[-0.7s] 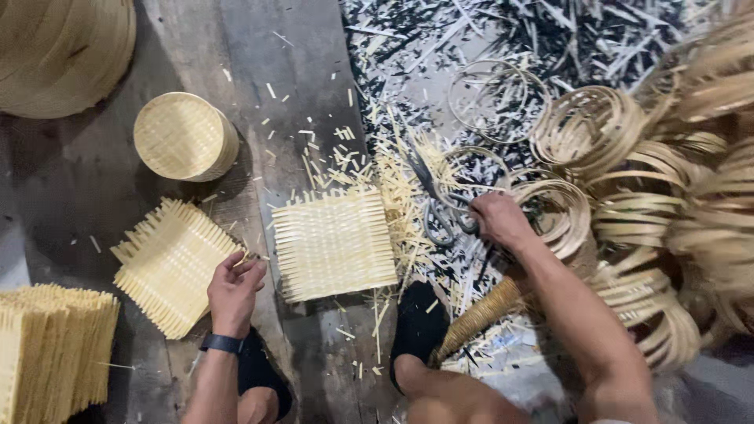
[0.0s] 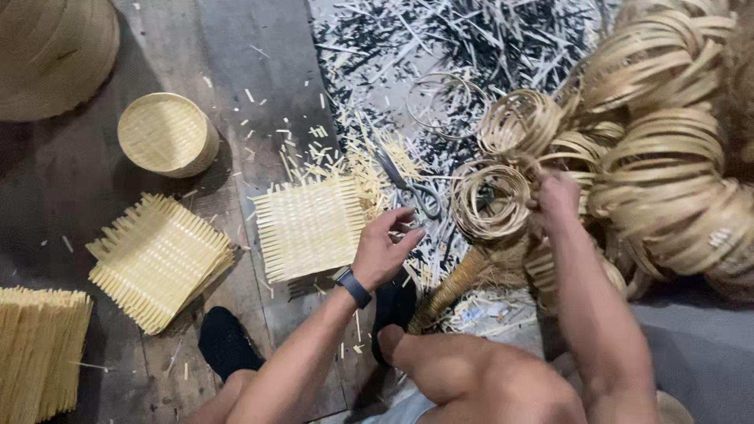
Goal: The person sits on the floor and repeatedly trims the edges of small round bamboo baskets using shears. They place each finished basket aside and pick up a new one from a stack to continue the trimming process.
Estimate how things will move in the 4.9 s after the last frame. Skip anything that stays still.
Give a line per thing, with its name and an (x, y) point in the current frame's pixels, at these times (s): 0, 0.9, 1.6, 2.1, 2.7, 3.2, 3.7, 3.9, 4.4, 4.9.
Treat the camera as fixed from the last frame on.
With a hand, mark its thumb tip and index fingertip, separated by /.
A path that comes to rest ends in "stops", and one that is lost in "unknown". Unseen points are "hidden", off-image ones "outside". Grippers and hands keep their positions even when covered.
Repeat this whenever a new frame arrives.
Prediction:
thin bamboo hoop: (527, 200) (415, 292) (312, 205) (311, 250) (307, 229) (307, 224) (307, 226) (307, 227) (299, 214) (294, 210)
woven bamboo mat: (310, 227) (310, 227) (310, 227) (310, 227) (310, 227) (310, 227) (310, 227) (310, 227) (296, 207) (288, 207)
left hand: (416, 235)/(409, 214) (359, 214)/(376, 228) (239, 207)/(262, 214) (263, 207)/(261, 228) (270, 234)/(264, 229) (272, 237)/(266, 229) (271, 231)/(266, 231) (269, 228)/(266, 229) (285, 184)/(284, 182) (284, 178)/(286, 181)
right hand: (536, 170)/(534, 172) (396, 233)/(397, 229) (376, 165)/(358, 182) (341, 200)/(343, 225) (340, 215)/(343, 206) (338, 207)/(343, 203) (337, 209)/(341, 205) (336, 208)/(338, 205) (287, 260)/(280, 223) (292, 195)/(289, 170)

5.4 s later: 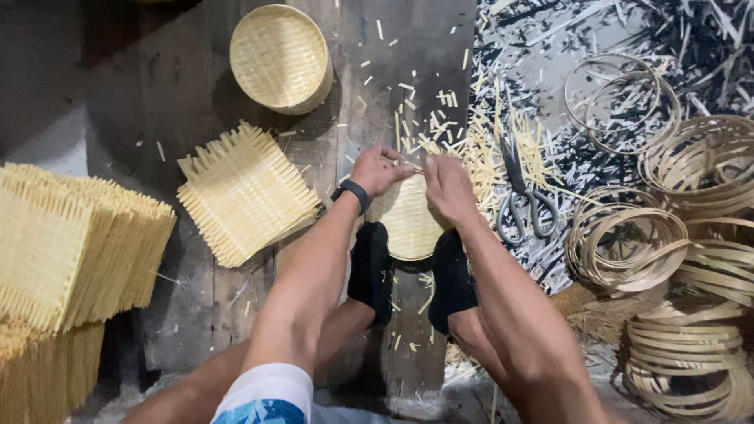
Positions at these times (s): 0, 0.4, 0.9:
woven bamboo mat: (412, 213) (409, 217) (409, 196)
left hand: (415, 161)/(409, 152) (377, 201)/(372, 204) (406, 198)/(377, 165)
right hand: (426, 157)/(427, 166) (377, 180)/(391, 183) (548, 203)/(561, 185)

